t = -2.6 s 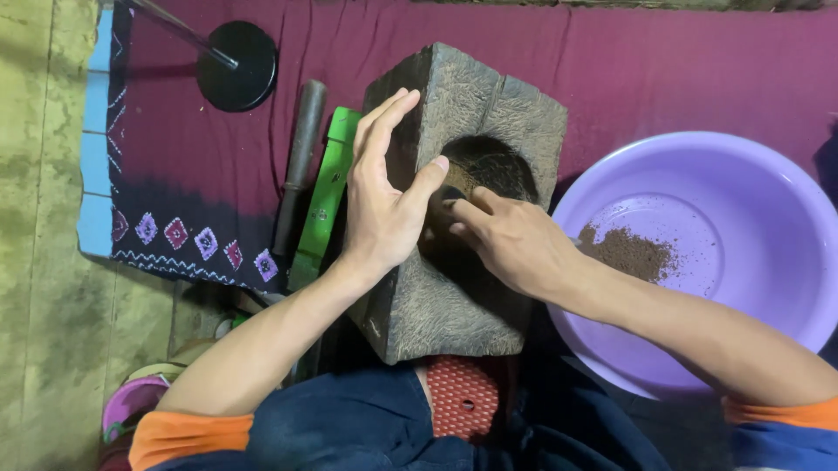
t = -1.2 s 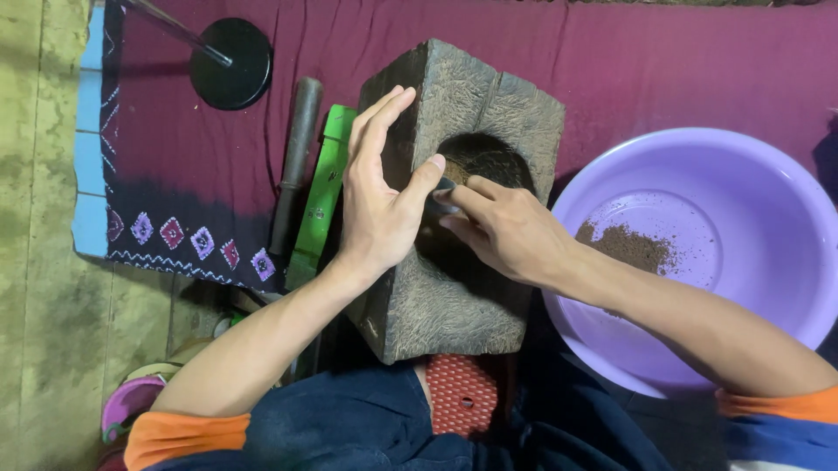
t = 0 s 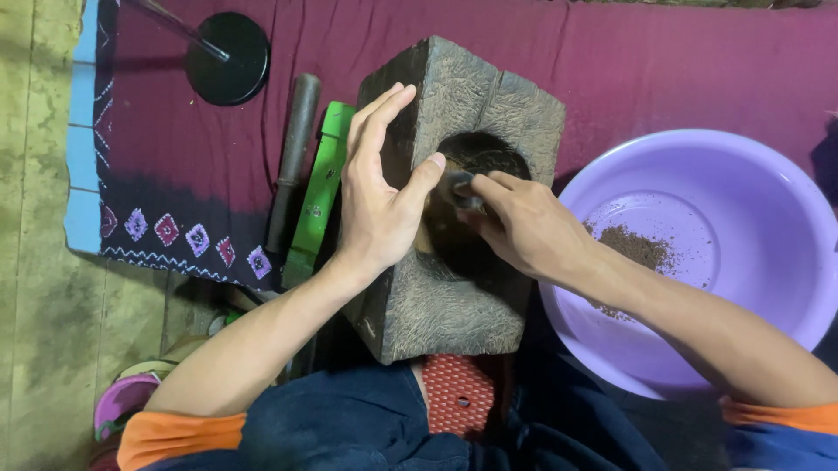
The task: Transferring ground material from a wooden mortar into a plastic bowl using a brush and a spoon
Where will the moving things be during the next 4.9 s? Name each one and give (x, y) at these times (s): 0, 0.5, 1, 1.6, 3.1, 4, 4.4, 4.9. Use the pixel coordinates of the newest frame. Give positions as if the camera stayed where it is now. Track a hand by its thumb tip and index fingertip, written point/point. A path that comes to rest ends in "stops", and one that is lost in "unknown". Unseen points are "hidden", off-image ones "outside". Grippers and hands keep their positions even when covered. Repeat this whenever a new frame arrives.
metal spoon: (465, 191) (484, 189) (459, 204) (472, 203) (465, 187) (460, 184) (449, 185) (458, 185)
right hand: (475, 217)/(465, 194) (495, 213)/(482, 200) (464, 231)/(471, 219) (490, 226)/(491, 220) (492, 211)/(485, 201) (474, 201)/(470, 184) (443, 205)/(452, 183) (462, 204)/(464, 185)

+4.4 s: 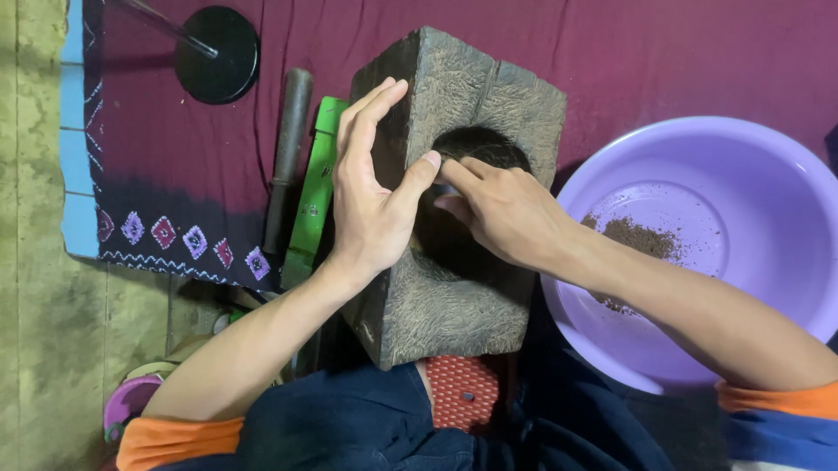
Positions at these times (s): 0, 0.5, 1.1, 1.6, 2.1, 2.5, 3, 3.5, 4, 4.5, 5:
metal spoon: (445, 182) (454, 182) (446, 182) (452, 189) (460, 187) (472, 191) (454, 179) (446, 187) (446, 181) (457, 183) (482, 193)
right hand: (439, 203)/(448, 180) (459, 202)/(461, 182) (445, 204)/(447, 179) (480, 216)/(471, 202) (473, 209)/(481, 200) (489, 206)/(490, 196) (484, 202)/(465, 184) (453, 198)/(451, 179) (444, 200)/(455, 178) (476, 209)/(465, 187) (479, 212)/(485, 198)

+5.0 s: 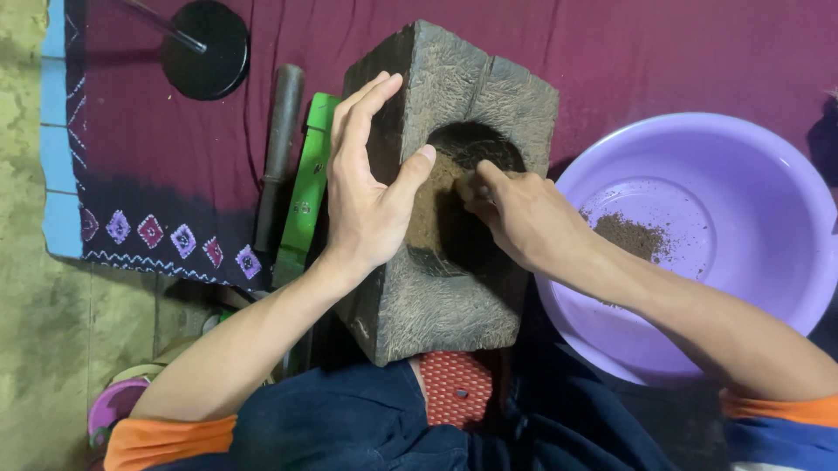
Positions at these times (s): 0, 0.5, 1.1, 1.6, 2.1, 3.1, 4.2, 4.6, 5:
metal spoon: (477, 188) (476, 188) (446, 155) (427, 210) (421, 202) (422, 190) (431, 176) (436, 188) (424, 209)
right hand: (474, 208)/(480, 193) (479, 205)/(492, 195) (441, 158)/(461, 171) (422, 219)/(447, 217) (415, 216)/(436, 217) (414, 198)/(439, 196) (424, 196)/(450, 187) (436, 207)/(454, 191) (421, 239)/(427, 214)

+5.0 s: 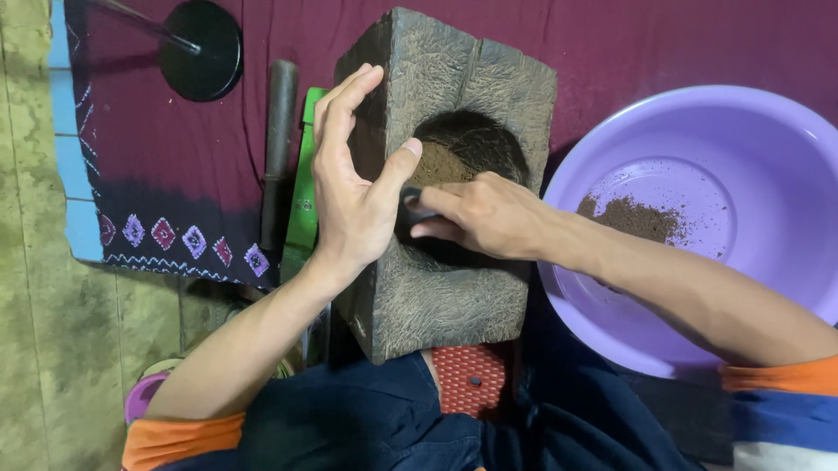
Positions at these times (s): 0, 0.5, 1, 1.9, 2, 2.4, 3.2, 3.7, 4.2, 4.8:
metal spoon: (419, 204) (415, 181) (420, 170) (417, 190) (414, 187) (414, 206) (439, 178) (414, 195) (412, 201) (419, 222)
right hand: (417, 235)/(422, 209) (412, 192)/(412, 169) (415, 182)/(419, 156) (420, 214)/(430, 189) (411, 205)/(424, 183) (416, 235)/(413, 206) (440, 200)/(428, 157) (412, 189)/(432, 196) (411, 185)/(430, 199) (414, 212)/(441, 226)

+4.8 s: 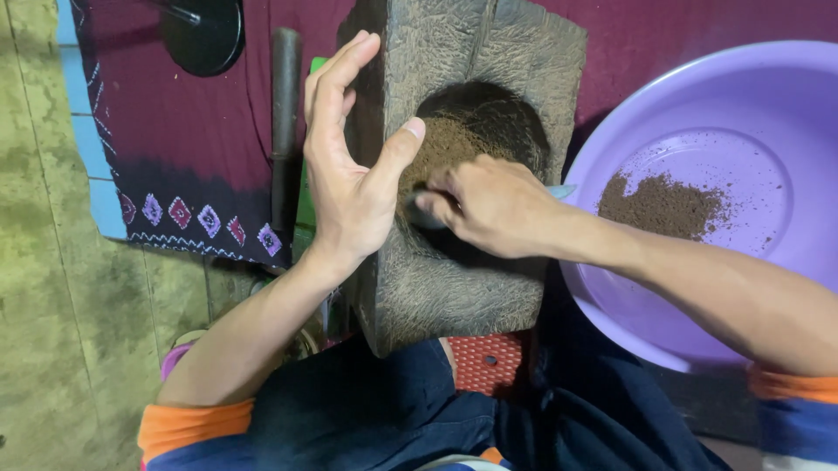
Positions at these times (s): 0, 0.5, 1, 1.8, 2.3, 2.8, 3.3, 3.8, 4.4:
metal spoon: (424, 207) (430, 208) (435, 209) (410, 188) (414, 199) (423, 203) (438, 207) (434, 227) (416, 203)
right hand: (419, 197)/(449, 211) (426, 213)/(443, 219) (432, 214)/(464, 223) (408, 197)/(440, 192) (418, 210)/(441, 190) (426, 214)/(465, 205) (442, 219)/(459, 201) (446, 237)/(466, 228) (417, 217)/(443, 204)

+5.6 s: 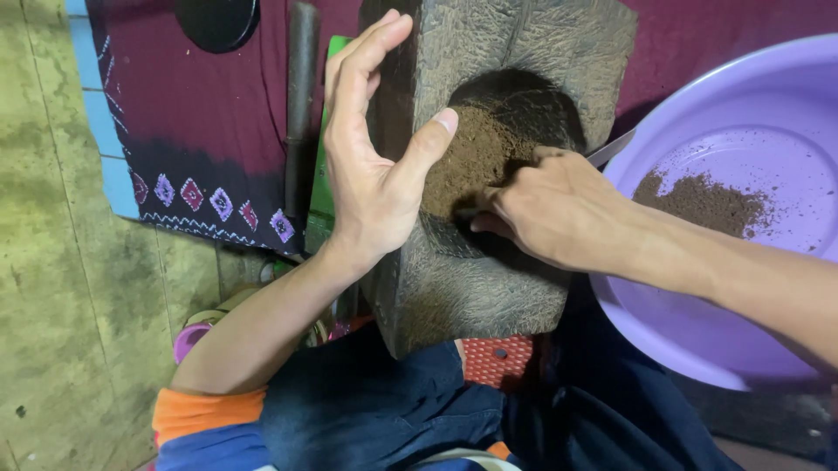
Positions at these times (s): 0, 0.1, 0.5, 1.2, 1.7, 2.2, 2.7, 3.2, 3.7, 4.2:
metal spoon: (469, 212) (459, 195) (470, 210) (451, 154) (439, 189) (445, 177) (465, 164) (463, 131) (461, 157) (467, 176)
right hand: (469, 223)/(470, 206) (460, 205)/(495, 199) (467, 216)/(505, 212) (437, 160)/(461, 161) (434, 181)/(458, 210) (441, 169)/(471, 190) (457, 212)/(491, 170) (481, 138)/(477, 131) (493, 165)/(493, 151) (515, 188)/(497, 172)

